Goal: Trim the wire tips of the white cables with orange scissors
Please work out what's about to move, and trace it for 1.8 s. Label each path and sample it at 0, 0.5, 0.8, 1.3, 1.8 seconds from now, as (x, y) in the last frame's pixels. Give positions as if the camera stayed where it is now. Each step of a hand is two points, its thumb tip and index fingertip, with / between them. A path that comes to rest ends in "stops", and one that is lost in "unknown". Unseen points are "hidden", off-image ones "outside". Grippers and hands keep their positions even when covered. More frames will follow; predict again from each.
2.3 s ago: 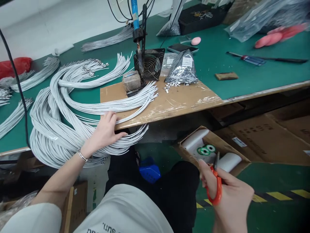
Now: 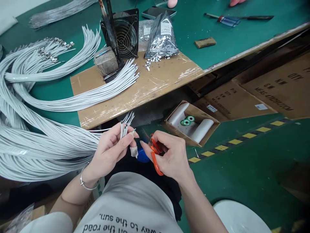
orange scissors: (155, 151) (150, 151) (149, 151) (148, 151) (183, 138)
small bunch of white cables: (123, 132) (120, 132) (120, 132) (120, 132) (117, 137)
left hand: (136, 131)/(135, 136) (133, 132)/(136, 140) (133, 132)/(135, 141) (135, 133)/(135, 141) (132, 137)/(131, 145)
right hand: (143, 141)/(161, 154) (146, 142)/(162, 156) (146, 142)/(160, 157) (145, 142)/(156, 158) (171, 124)/(175, 145)

